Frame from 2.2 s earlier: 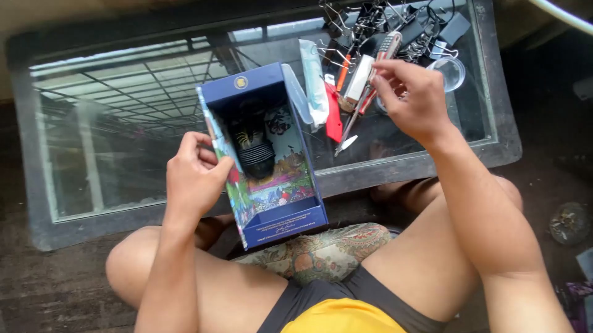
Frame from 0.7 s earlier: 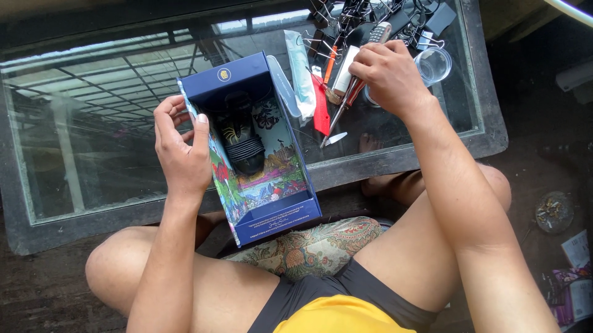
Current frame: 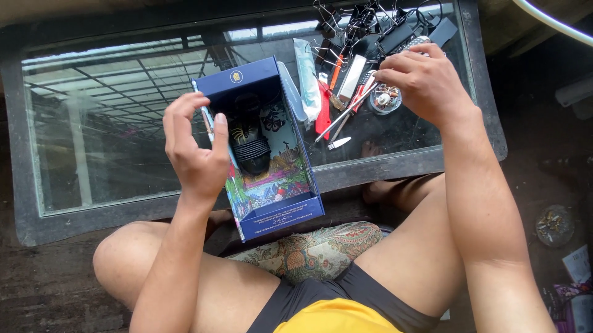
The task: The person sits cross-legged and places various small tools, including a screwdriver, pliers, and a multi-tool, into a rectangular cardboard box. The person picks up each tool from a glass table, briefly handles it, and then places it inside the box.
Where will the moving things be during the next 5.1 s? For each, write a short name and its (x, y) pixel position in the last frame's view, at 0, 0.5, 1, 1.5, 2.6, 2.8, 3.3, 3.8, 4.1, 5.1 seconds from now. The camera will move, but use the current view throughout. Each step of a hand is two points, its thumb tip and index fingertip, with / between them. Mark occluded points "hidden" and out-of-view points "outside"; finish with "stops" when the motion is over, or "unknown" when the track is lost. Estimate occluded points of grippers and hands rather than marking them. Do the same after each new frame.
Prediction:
gray and orange screwdriver handle: (408, 54) (362, 111) (326, 152) (322, 158) (336, 149) (346, 153) (357, 149) (371, 134) (370, 111) (311, 137)
long metal screwdriver shaft: (347, 112) (304, 78) (236, 124) (228, 135) (222, 130) (250, 134) (320, 146) (361, 148) (354, 110) hidden
left hand: (218, 114)/(207, 104) (256, 134)/(252, 124) (253, 130)/(254, 121) (255, 127)/(258, 115) (223, 119)/(228, 113) (245, 127)/(246, 121) (302, 144)/(295, 140) (301, 140)/(299, 138) (293, 132)/(292, 131) (283, 128)/(283, 129)
right hand: (393, 78)/(378, 78) (338, 114)/(338, 101) (312, 150)/(304, 137) (312, 159)/(303, 147) (319, 149)/(313, 137) (334, 133)/(319, 122) (306, 167)/(310, 149) (320, 141)/(325, 130) (335, 118)/(339, 106) (301, 145)/(303, 136)

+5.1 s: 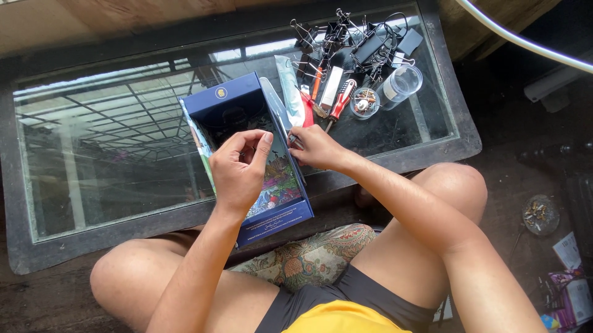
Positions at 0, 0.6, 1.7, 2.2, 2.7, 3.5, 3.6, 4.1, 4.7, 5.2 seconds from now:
gray and orange screwdriver handle: (297, 142) (297, 144) (299, 148) (255, 145) (255, 133) (281, 159) (281, 161) (277, 144) (273, 125) (274, 131)
left hand: (269, 134)/(269, 135) (265, 134)/(269, 135) (297, 150)/(290, 136) (260, 137)/(251, 122) (264, 143)/(270, 137) (289, 172)/(279, 149) (293, 182)/(278, 148) (275, 165)/(276, 139) (273, 143)/(271, 131) (274, 143)/(274, 129)
right hand: (289, 152)/(290, 144) (289, 150)/(291, 146) (312, 122)/(303, 116) (299, 128)/(289, 114) (284, 141)/(271, 133) (283, 137)/(269, 133) (285, 137)/(271, 132) (290, 141)/(276, 131) (305, 153)/(290, 132) (320, 156)/(308, 135)

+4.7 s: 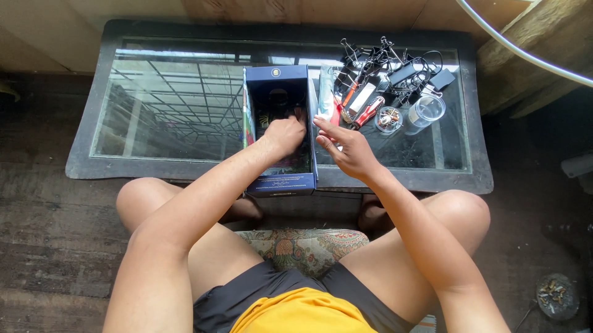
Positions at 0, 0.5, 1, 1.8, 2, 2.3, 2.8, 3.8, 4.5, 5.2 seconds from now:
red and white screwdriver handle: (370, 111) (370, 111) (370, 111) (370, 111) (370, 111) (371, 106) (369, 109) (320, 167) (281, 132) hidden
short metal screwdriver shaft: hidden hidden hidden (344, 135) (344, 135) (342, 137) (345, 134) (364, 134) (353, 127) (349, 132)
left hand: (296, 133)/(298, 123) (298, 134)/(301, 122) (268, 140)/(279, 125) (275, 120)/(276, 108) (292, 141)/(292, 131) (294, 144)/(292, 132) (291, 143)/(289, 132) (334, 175)/(331, 152) (286, 127)/(278, 122) (283, 117)/(286, 116)
right hand: (319, 137)/(311, 116) (331, 142)/(326, 122) (333, 135)/(328, 112) (381, 112)/(371, 102) (367, 126)/(360, 122) (358, 129)/(350, 125) (362, 126)/(354, 123) (341, 151)/(345, 146) (354, 144)/(353, 136) (358, 147)/(359, 142)

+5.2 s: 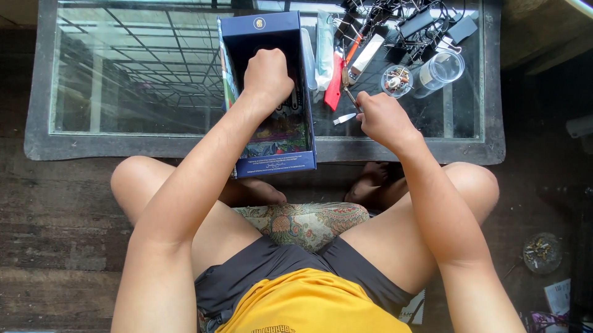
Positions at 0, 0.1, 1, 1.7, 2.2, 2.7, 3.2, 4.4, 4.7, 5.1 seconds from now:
left hand: (275, 82)/(278, 81) (277, 82)/(279, 80) (280, 122)/(275, 99) (287, 124)/(281, 91) (274, 93)/(276, 88) (282, 71)/(275, 79) (278, 99)/(273, 84) (245, 82)/(223, 43) (251, 72)/(219, 32) (243, 80)/(229, 37)
right hand: (361, 116)/(363, 110) (362, 116)/(363, 110) (360, 117)/(359, 106) (361, 118)/(359, 107) (361, 117)/(363, 112) (360, 116)/(363, 113) (361, 116)/(364, 114) (360, 124)/(363, 112) (360, 122)/(363, 102) (351, 128)/(363, 109)

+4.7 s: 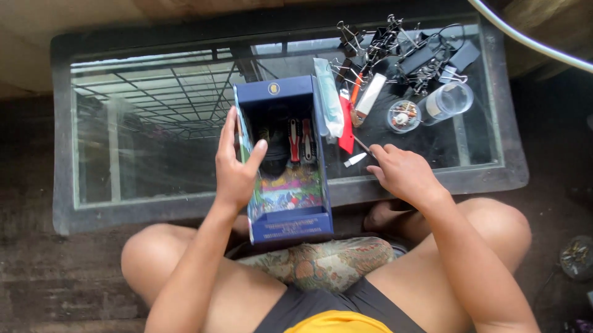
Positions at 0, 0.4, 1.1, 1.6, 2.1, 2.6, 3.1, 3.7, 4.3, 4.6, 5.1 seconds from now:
red utility knife: (346, 124) (346, 124) (346, 124) (346, 124) (346, 124) (352, 129) (352, 129) (367, 141) (386, 131) (388, 127) (345, 147)
left hand: (264, 142)/(232, 107) (257, 149)/(242, 108) (263, 167)/(247, 137) (262, 165)/(250, 131) (257, 155)/(249, 124) (257, 154)/(247, 123) (251, 150)/(246, 124) (253, 150)/(247, 125) (256, 149)/(248, 122) (256, 148)/(247, 122) (260, 160)/(261, 142)
right hand: (373, 172)/(375, 151) (365, 176)/(376, 156) (361, 173)/(358, 151) (345, 162)/(345, 152) (354, 144)/(358, 133) (342, 158)/(364, 149) (338, 149)/(360, 130) (367, 156)/(377, 137) (395, 133)/(397, 128) (417, 120)/(409, 128) (375, 153)/(370, 144)

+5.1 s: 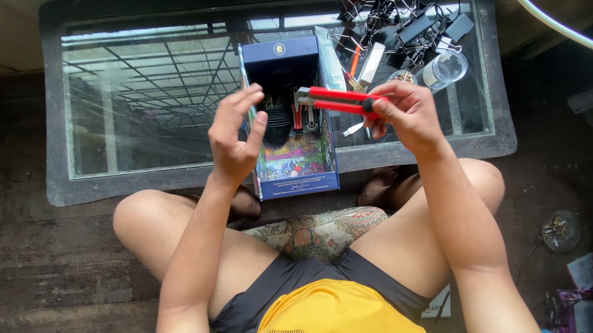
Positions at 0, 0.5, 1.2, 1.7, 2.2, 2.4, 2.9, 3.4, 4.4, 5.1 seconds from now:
red utility knife: (344, 101) (320, 133) (303, 138) (304, 140) (304, 145) (303, 145) (303, 147) (303, 147) (303, 102) (312, 114)
left hand: (263, 112)/(263, 93) (313, 143)/(314, 130) (303, 153)/(300, 115) (307, 154)/(303, 123) (293, 155)/(300, 128) (294, 154)/(297, 134) (293, 149)/(297, 142) (295, 157)/(296, 144) (299, 113)/(288, 111) (304, 118)/(306, 117)
right hand: (375, 101)/(369, 94) (334, 125)/(330, 118) (346, 91)/(341, 73) (356, 83)/(352, 71) (360, 83)/(357, 70) (359, 85)/(357, 70) (356, 87)/(353, 73) (361, 84)/(359, 71) (397, 57)/(392, 54) (386, 63)/(381, 57)

